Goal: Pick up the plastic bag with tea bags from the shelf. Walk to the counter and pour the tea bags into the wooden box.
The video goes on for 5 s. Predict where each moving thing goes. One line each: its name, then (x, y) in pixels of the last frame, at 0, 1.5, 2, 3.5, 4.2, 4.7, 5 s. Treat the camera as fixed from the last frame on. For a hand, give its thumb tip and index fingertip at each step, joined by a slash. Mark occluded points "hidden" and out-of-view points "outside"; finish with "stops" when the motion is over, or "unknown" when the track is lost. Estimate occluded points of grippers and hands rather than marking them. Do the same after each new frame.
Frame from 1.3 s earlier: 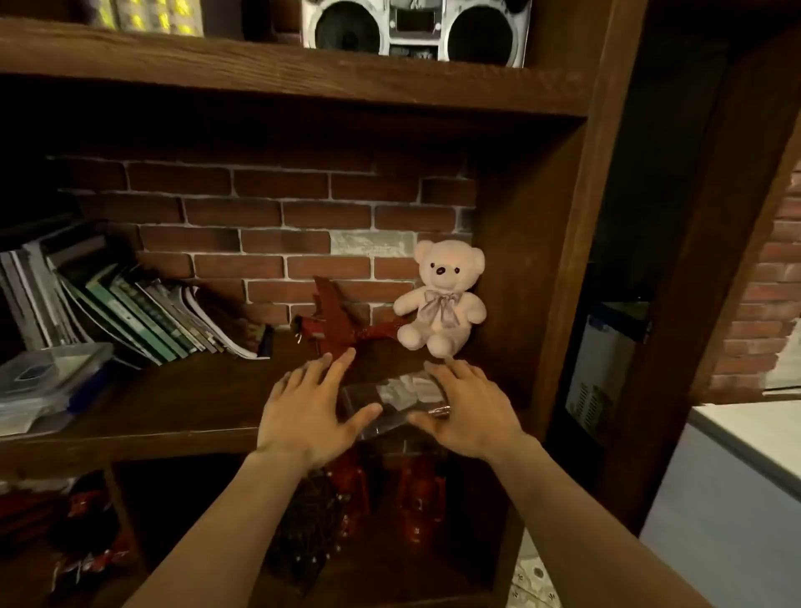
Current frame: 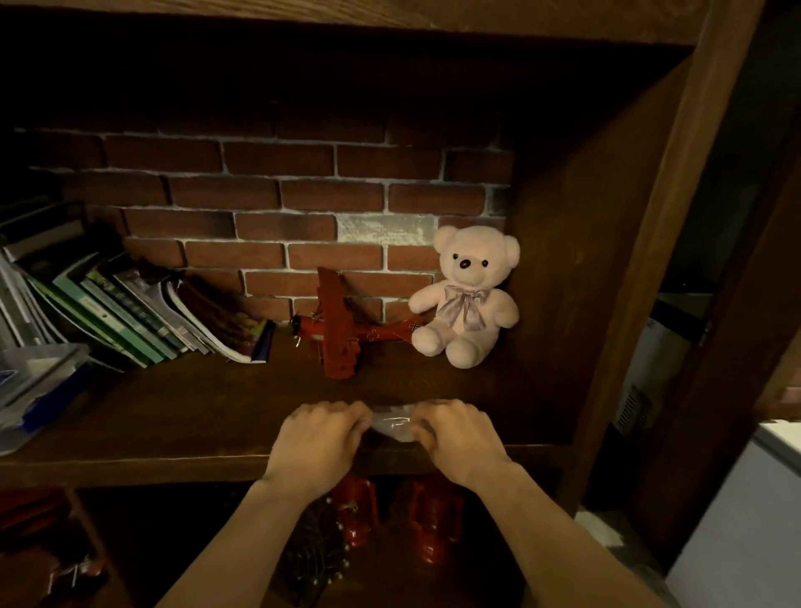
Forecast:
clear plastic zip bag: (393, 422) (714, 577) hidden hidden hidden hidden hidden
bunch of white and brown tea bags: (394, 424) (699, 602) hidden hidden hidden hidden hidden
left hand: (368, 418)/(376, 413) (793, 490)/(780, 472) unknown
right hand: (413, 422)/(412, 420) (772, 509)/(788, 513) unknown

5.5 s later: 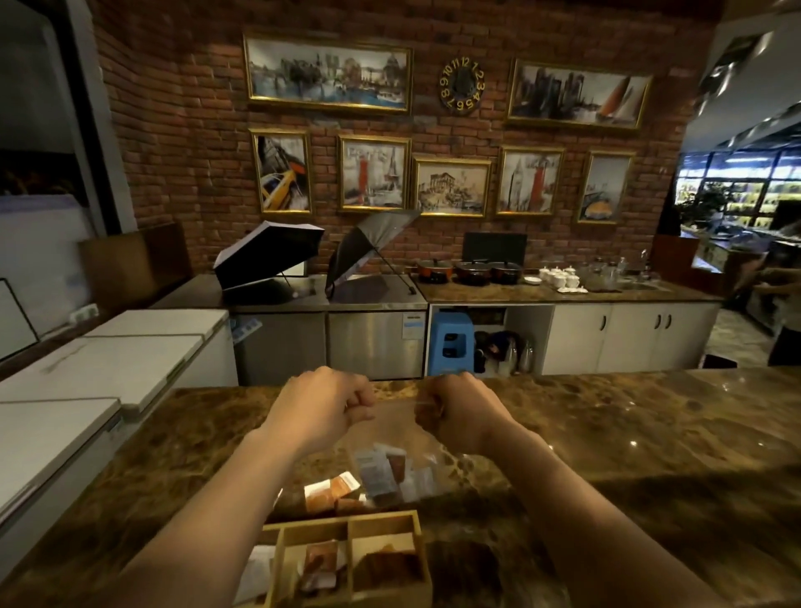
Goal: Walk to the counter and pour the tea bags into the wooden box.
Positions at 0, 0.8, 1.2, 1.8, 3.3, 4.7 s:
clear plastic zip bag: (394, 454) (378, 426) (399, 432) (386, 429) (388, 427) (384, 443)
bunch of white and brown tea bags: (393, 473) (376, 440) (394, 442) (386, 440) (391, 446) (385, 461)
left hand: (375, 407)/(374, 402) (365, 384)/(365, 386) (367, 368)/(359, 363) (378, 376)/(378, 381) (392, 387)/(376, 381) (374, 402)/(376, 403)
right hand: (421, 413)/(418, 412) (381, 380)/(380, 389) (401, 380)/(397, 387) (382, 371)/(381, 386) (384, 362)/(388, 377) (377, 386)/(381, 393)

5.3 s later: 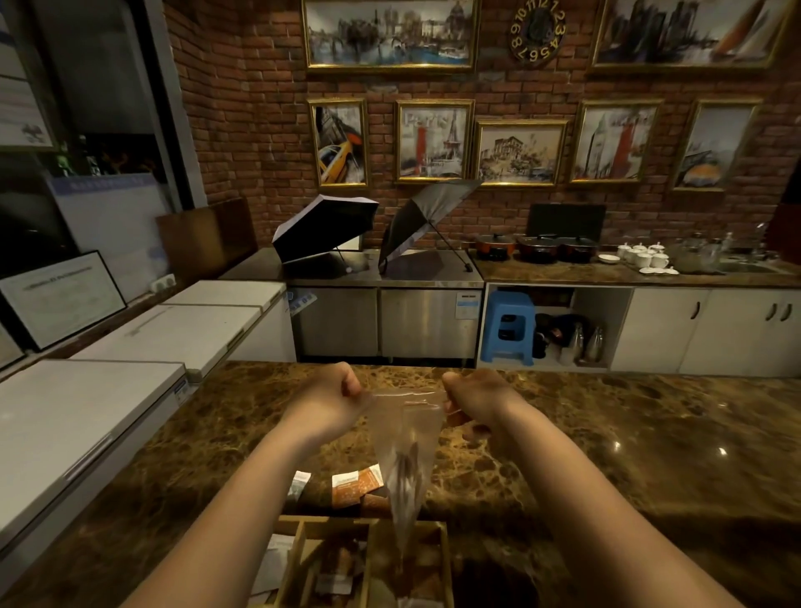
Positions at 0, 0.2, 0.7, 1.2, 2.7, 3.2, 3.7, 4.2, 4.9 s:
clear plastic zip bag: (405, 458) (407, 444) (381, 429) (342, 457) (331, 501) (337, 509) (346, 500) (411, 486) (409, 480)
bunch of white and brown tea bags: (404, 486) (404, 483) (390, 464) (399, 470) (358, 476) (353, 486) (361, 481) (424, 473) (411, 467)
left hand: (370, 392)/(361, 399) (378, 377)/(376, 383) (353, 356)/(358, 363) (278, 390)/(284, 403) (338, 469)/(334, 451) (342, 466)/(335, 449) (349, 452)/(341, 439) (411, 439)/(404, 428) (396, 427)/(392, 412)
right hand: (445, 374)/(439, 400) (442, 375)/(428, 399) (417, 485)/(401, 439) (405, 478)/(399, 456) (366, 468)/(370, 473) (369, 462)/(378, 466) (377, 447)/(380, 453) (437, 439)/(435, 441) (423, 424)/(427, 428)

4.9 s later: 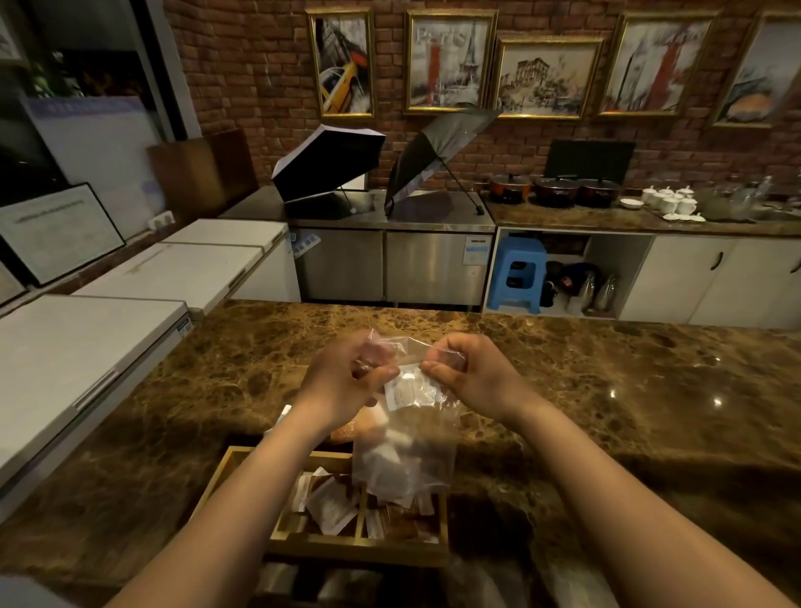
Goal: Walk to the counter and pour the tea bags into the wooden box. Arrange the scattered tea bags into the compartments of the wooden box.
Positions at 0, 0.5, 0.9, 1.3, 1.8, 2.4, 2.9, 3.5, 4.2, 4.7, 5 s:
clear plastic zip bag: (405, 420) (336, 418) (337, 403) (339, 388) (378, 373) (472, 401) (520, 467) (527, 463) stops
bunch of white and brown tea bags: (411, 407) (366, 486) (366, 486) (366, 486) (366, 486) (366, 486) (366, 486) (361, 497) (365, 515) stops
left hand: (394, 366)/(391, 351) (325, 382)/(321, 369) (309, 381)/(309, 365) (319, 360)/(308, 329) (348, 368)/(347, 338) (372, 367)/(360, 345) (358, 411)/(353, 391) (346, 483)/(362, 450) (345, 442)/(348, 419) (360, 425)/(372, 398) (365, 424)/(366, 402)
right hand: (424, 364)/(428, 369) (354, 387)/(355, 386) (349, 369)/(357, 368) (365, 348)/(371, 354) (402, 344)/(408, 334) (497, 400)/(497, 382) (535, 439)/(544, 440) (381, 465)/(372, 439) (387, 440)/(386, 424) (390, 444)/(394, 425) (392, 435)/(395, 423)

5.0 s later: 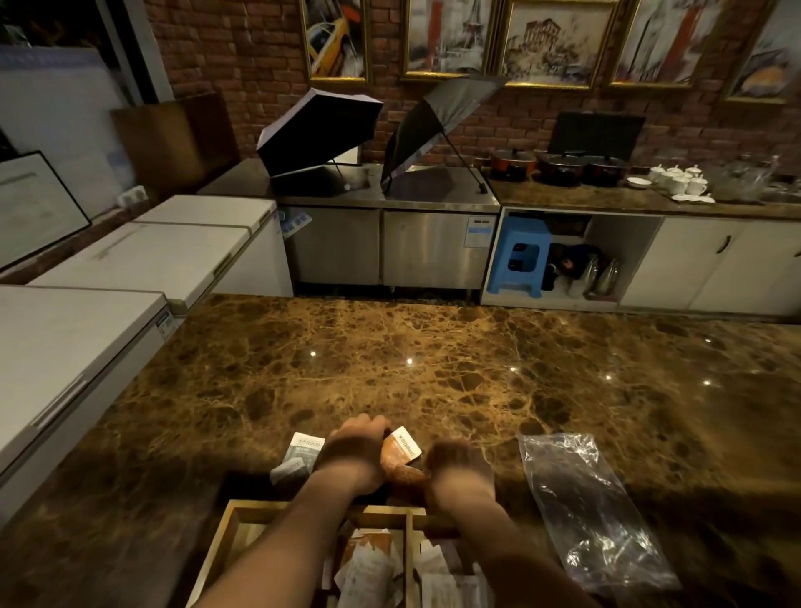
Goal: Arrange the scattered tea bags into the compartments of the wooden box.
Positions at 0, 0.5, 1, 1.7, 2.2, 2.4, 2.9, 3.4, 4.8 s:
orange tea bag with white top: (398, 449) (385, 424) (372, 561) (367, 582) stops
orange tea bag with white top: (411, 481) (439, 460) (449, 590) (448, 572) stops
green tea bag with white top: (302, 453) (302, 453) (302, 453) (302, 453) (302, 453) (302, 453) (294, 453) (283, 425) (226, 591)
green tea bag with white top: (287, 471) (287, 471) (287, 471) (287, 471) (287, 471) (287, 471) (293, 469) (308, 449) (281, 535)
left hand: (394, 458)/(392, 427) (391, 428)/(385, 405) (365, 579)/(366, 539) (373, 595)/(401, 524) (287, 455)/(285, 437) (284, 440)/(297, 425) (294, 456)/(305, 434) (285, 428)/(283, 415) (252, 519)/(249, 475)
right hand: (428, 471)/(428, 453) (439, 450)/(442, 436) (472, 558)/(462, 518) (429, 502)/(429, 474) (353, 468)/(347, 453) (317, 467)/(316, 457) (300, 456)/(313, 435) (307, 450)/(314, 448) (296, 515)/(285, 487)

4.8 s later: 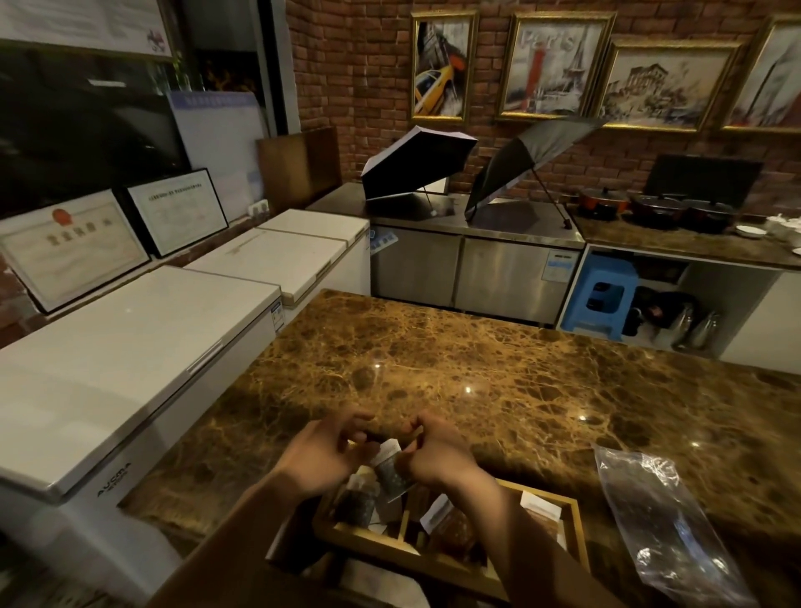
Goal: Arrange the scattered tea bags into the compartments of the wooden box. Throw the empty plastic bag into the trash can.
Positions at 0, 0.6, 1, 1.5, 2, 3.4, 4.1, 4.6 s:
clear plastic zip bag: (663, 527) (663, 527) (663, 527) (663, 527) (663, 527) (644, 514) (600, 445) (484, 414)
green tea bag with white top: (359, 491) (368, 476) (380, 495) hidden hidden hidden hidden hidden
green tea bag with white top: (392, 470) (384, 504) stops
left hand: (378, 447)/(375, 417) (369, 453)/(382, 456) (385, 474)/(392, 469) (458, 505)/(469, 477) (465, 532)/(477, 492) (669, 522)/(648, 504) (563, 395)/(569, 377) (456, 370)/(450, 361)
right hand: (407, 455)/(400, 432) (428, 431)/(429, 431) (446, 435)/(446, 439) (516, 466)/(517, 455) (524, 519)/(516, 501) (723, 543)/(718, 521) (703, 429)/(707, 400) (569, 445)/(566, 415)

